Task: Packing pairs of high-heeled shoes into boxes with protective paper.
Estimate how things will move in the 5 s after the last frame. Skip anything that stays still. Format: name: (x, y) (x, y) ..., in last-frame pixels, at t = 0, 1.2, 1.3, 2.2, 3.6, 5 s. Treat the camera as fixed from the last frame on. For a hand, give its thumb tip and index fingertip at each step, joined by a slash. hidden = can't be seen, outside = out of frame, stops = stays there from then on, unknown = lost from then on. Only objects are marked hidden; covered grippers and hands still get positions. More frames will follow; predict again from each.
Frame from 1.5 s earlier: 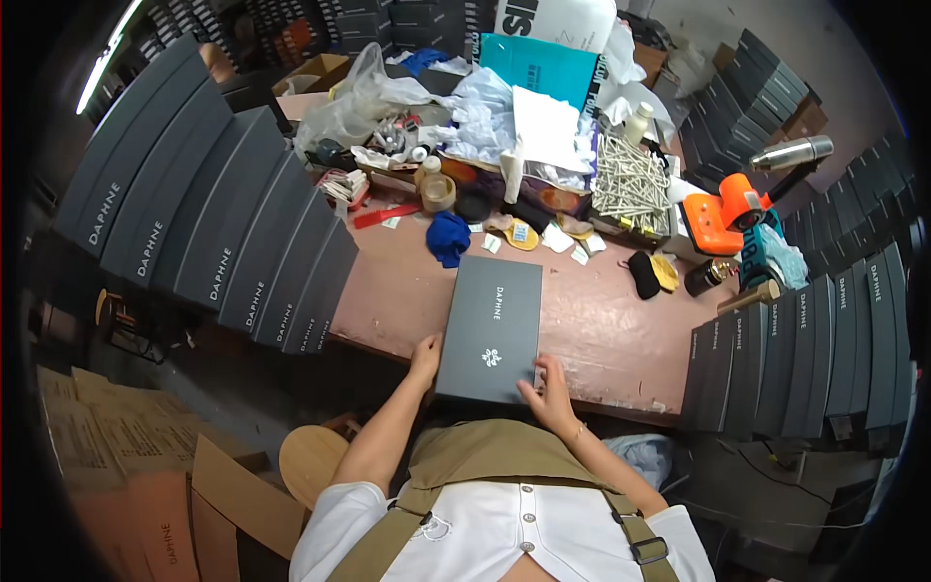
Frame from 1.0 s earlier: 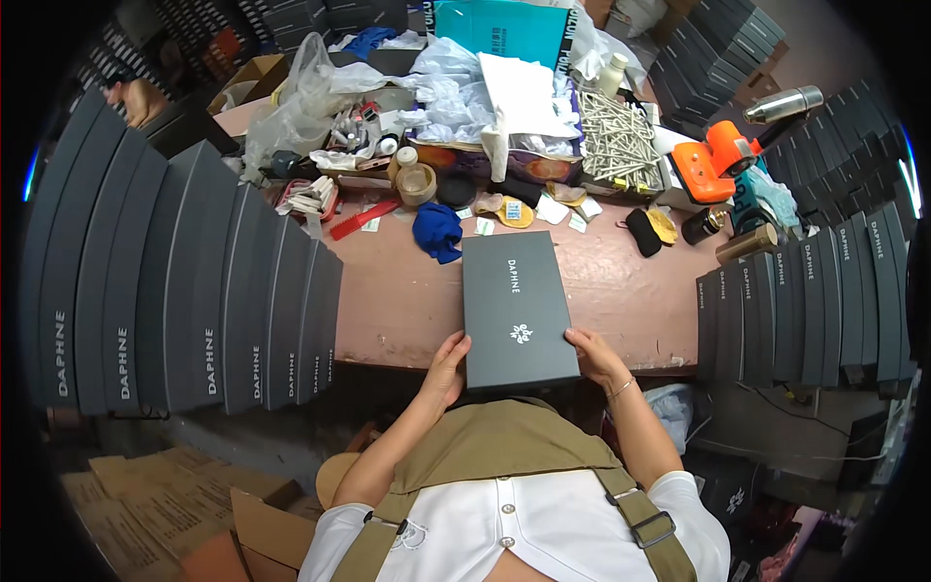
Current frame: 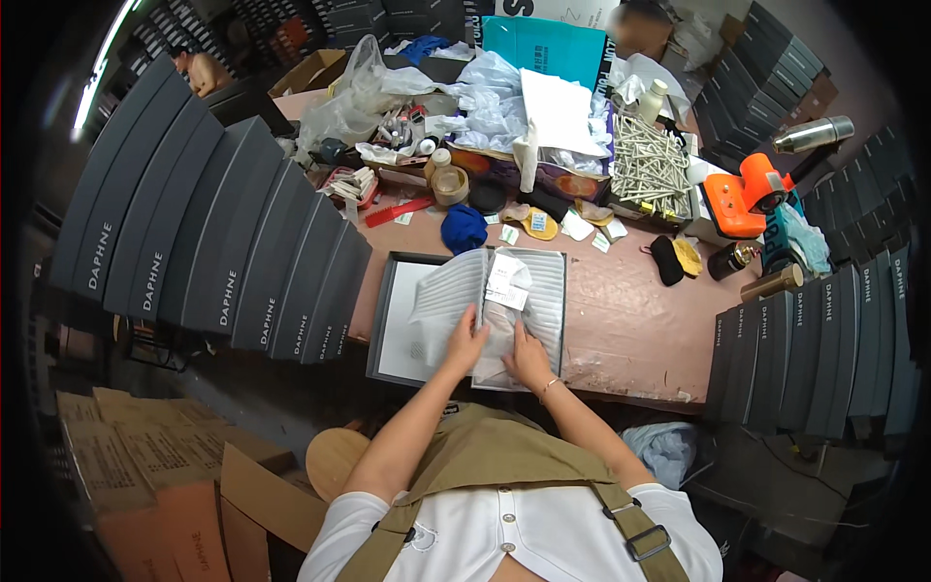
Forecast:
beige high-heeled shoe: (503, 313) (513, 288) (502, 295) (473, 336) (489, 230) (415, 303)
white fabric shoe bag: (503, 306) (511, 275) (495, 280) (457, 335) (416, 288) (397, 277)
white ribbed foam sheet: (448, 304) (434, 280) stops
left hand: (489, 325)/(477, 305) (515, 350)/(503, 307) (504, 331)/(492, 301) (407, 302)/(430, 301) (445, 325)/(433, 318) (533, 327)/(516, 313)
right hand: (504, 353)/(519, 321) (523, 305)/(525, 286) (506, 307)/(511, 283) (520, 356)/(521, 309) (526, 261)/(521, 256) (578, 307)/(578, 304)

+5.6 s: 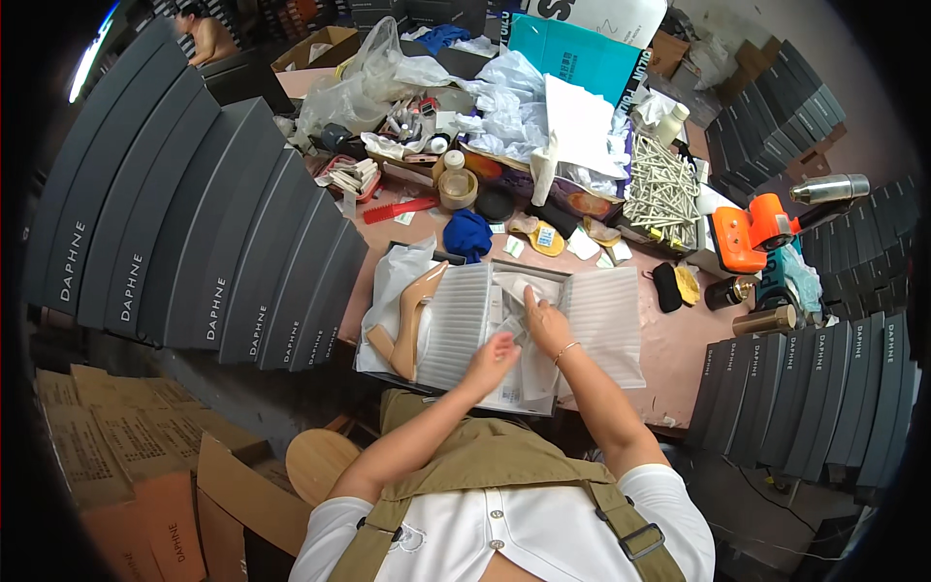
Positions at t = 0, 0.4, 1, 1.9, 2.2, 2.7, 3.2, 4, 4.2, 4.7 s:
beige high-heeled shoe: (534, 320) (515, 337) (474, 314) (532, 343) (592, 309) (516, 372) (473, 304) (498, 374) (505, 377) (473, 356)
white fabric shoe bag: (534, 332) (517, 349) (465, 307) (501, 312) (540, 326) (549, 336) (559, 347) stops
thin white shoe support sticks: hidden hidden (537, 344) (611, 366) (629, 341) (584, 339) (518, 330) hidden hidden hidden
left hand: (520, 354)/(515, 341) (493, 313)/(522, 320) (459, 319)/(457, 306) (421, 250)/(440, 246) (509, 363)/(517, 351) (547, 365)/(552, 328) (476, 302)/(461, 279) (491, 361)/(498, 350) (479, 354)/(496, 350) (449, 337)/(473, 334)
right hand: (535, 313)/(533, 288) (528, 308)/(535, 306) (505, 360)/(503, 334) (589, 374)/(577, 353) (609, 340)/(598, 331) (584, 359)/(577, 309) (530, 337)/(531, 341) (491, 352)/(492, 342) (496, 356)/(498, 344) (526, 343)/(532, 334)

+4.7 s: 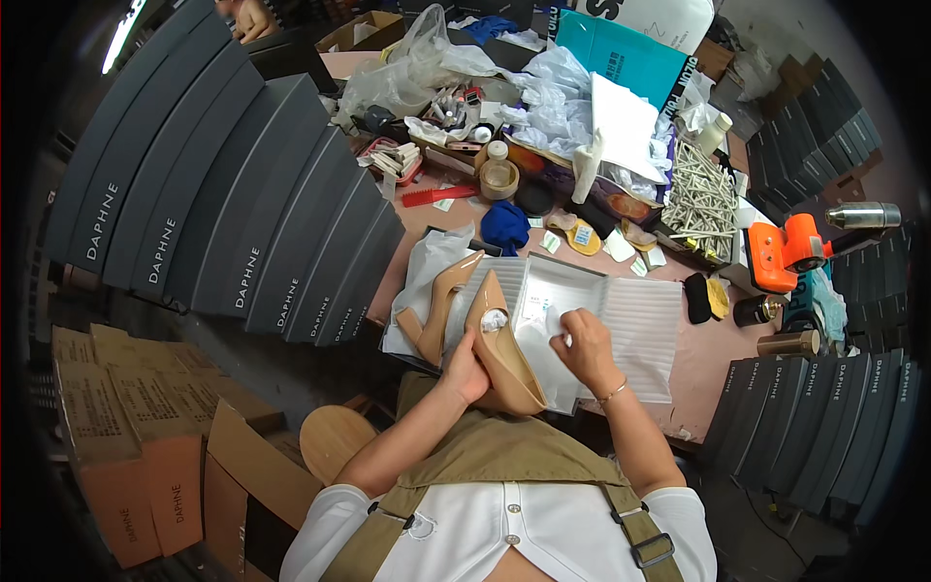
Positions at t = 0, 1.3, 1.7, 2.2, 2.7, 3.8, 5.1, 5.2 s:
beige high-heeled shoe: (499, 346) (530, 355) (522, 363) (510, 367) (513, 364) (502, 356) (491, 384) (493, 383)
crumpled white paper wad: (493, 320) hidden hidden (511, 342) (566, 294) stops
left hand: (477, 326)/(501, 324) (512, 325)/(517, 329) (508, 338)/(519, 338) (486, 349)/(501, 347) (483, 339)/(507, 340) (477, 338)/(496, 337) (471, 298)/(476, 306) (472, 299)/(477, 306)
right hand: (553, 338)/(559, 330) (524, 337)/(519, 325) (525, 352)/(519, 342) (512, 364)/(512, 341) (522, 349)/(524, 337) (480, 352)/(476, 335) stops

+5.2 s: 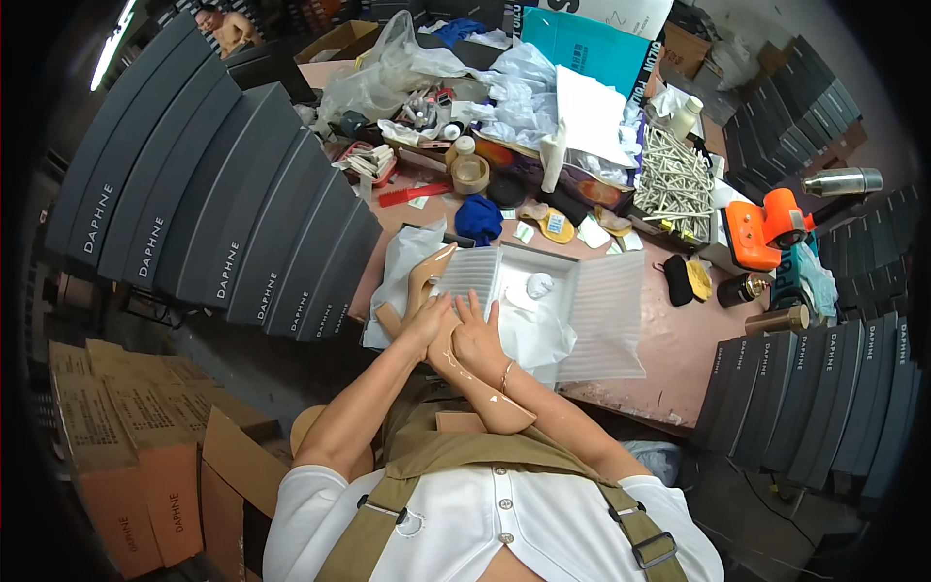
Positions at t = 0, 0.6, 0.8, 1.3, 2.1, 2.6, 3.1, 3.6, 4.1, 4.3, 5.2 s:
beige high-heeled shoe: (473, 374) (472, 378) (479, 372) (468, 354) (475, 355) (457, 351) (475, 358) (467, 343) (485, 349) (488, 349) (522, 322)
crumpled white paper wad: (538, 285) (538, 285) (538, 285) (538, 285) (538, 285) (538, 285) (538, 285) (502, 283) (472, 323) (477, 324) (509, 309)
white toe-shaping insert: hidden hidden hidden (520, 290) (468, 335) (456, 322) (456, 322) (456, 322) hidden hidden hidden
left hand: (448, 291)/(455, 299) (455, 284)/(470, 294) (454, 311)/(469, 314) (441, 319)/(472, 324) (463, 336)/(472, 329) (456, 335)/(451, 326) (470, 349)/(460, 332) (456, 331)/(455, 324) (478, 339)/(468, 325) (483, 339)/(473, 324) (422, 299)/(414, 283)
right hand: (454, 338)/(458, 329) (456, 360)/(448, 337) (477, 388)/(460, 368) (529, 296)/(532, 294) (486, 347)/(488, 343) (518, 303)/(515, 284) (471, 313)/(456, 270) (513, 301)/(510, 282) (491, 343)/(493, 331) (492, 341)/(499, 326) (489, 312)/(497, 275)

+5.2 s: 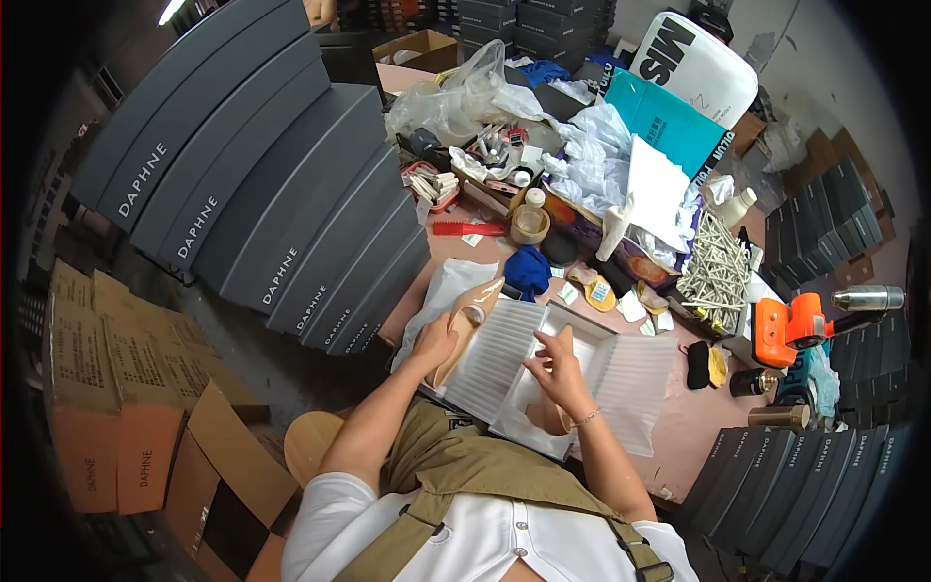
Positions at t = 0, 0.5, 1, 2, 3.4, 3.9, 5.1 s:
beige high-heeled shoe: (463, 327) (496, 402) (505, 409) (509, 410) (510, 416) (507, 410) (487, 410)
crumpled white paper wad: (474, 314) (496, 374) (495, 379) (503, 380) (501, 398) (585, 342) (585, 342)
left hand: (456, 335)/(450, 317) (473, 358)/(501, 365) (479, 367)/(501, 369) (487, 365)/(510, 371) (495, 373)/(512, 378) (489, 367)/(510, 374) (457, 362)/(484, 368)
right hand: (523, 366)/(538, 331) (500, 386)/(515, 364) (509, 386)/(515, 385) (513, 392)/(516, 376) (512, 415)/(511, 387) (516, 393)/(519, 380) (466, 374)/(464, 371)

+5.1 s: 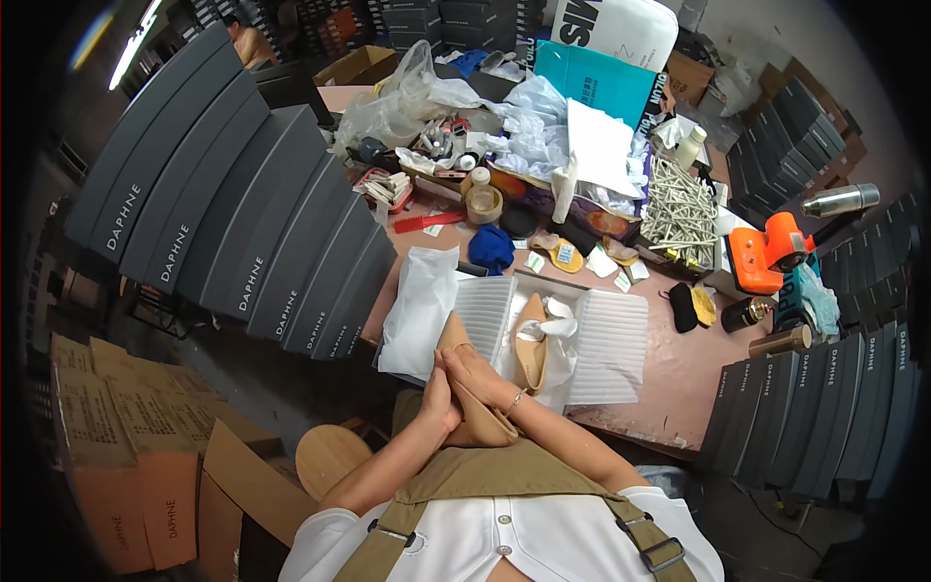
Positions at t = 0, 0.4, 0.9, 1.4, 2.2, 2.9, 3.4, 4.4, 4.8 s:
beige high-heeled shoe: (470, 386) (469, 391) (476, 394) (462, 381) (468, 370) (469, 370) (465, 372) (467, 369) (461, 357)
white toe-shaping insert: (531, 332) (531, 332) (531, 332) (526, 329) (475, 373) (471, 371) (461, 368) (457, 345) (455, 337)
left hand: (432, 344)/(461, 347) (432, 315)/(453, 331) (434, 313)/(453, 323) (433, 316)/(461, 325) (453, 347)/(477, 351) (440, 340)/(473, 343) (438, 343)/(466, 344) (437, 340)/(473, 343) (455, 347)/(454, 347)
right hand: (442, 354)/(443, 353) (430, 358)/(432, 362) (435, 366)/(438, 367) (532, 343)/(524, 338) (495, 385)/(487, 363) (486, 395)/(482, 389) (470, 387)/(473, 379) (468, 360)/(463, 355) (549, 314)/(552, 290)

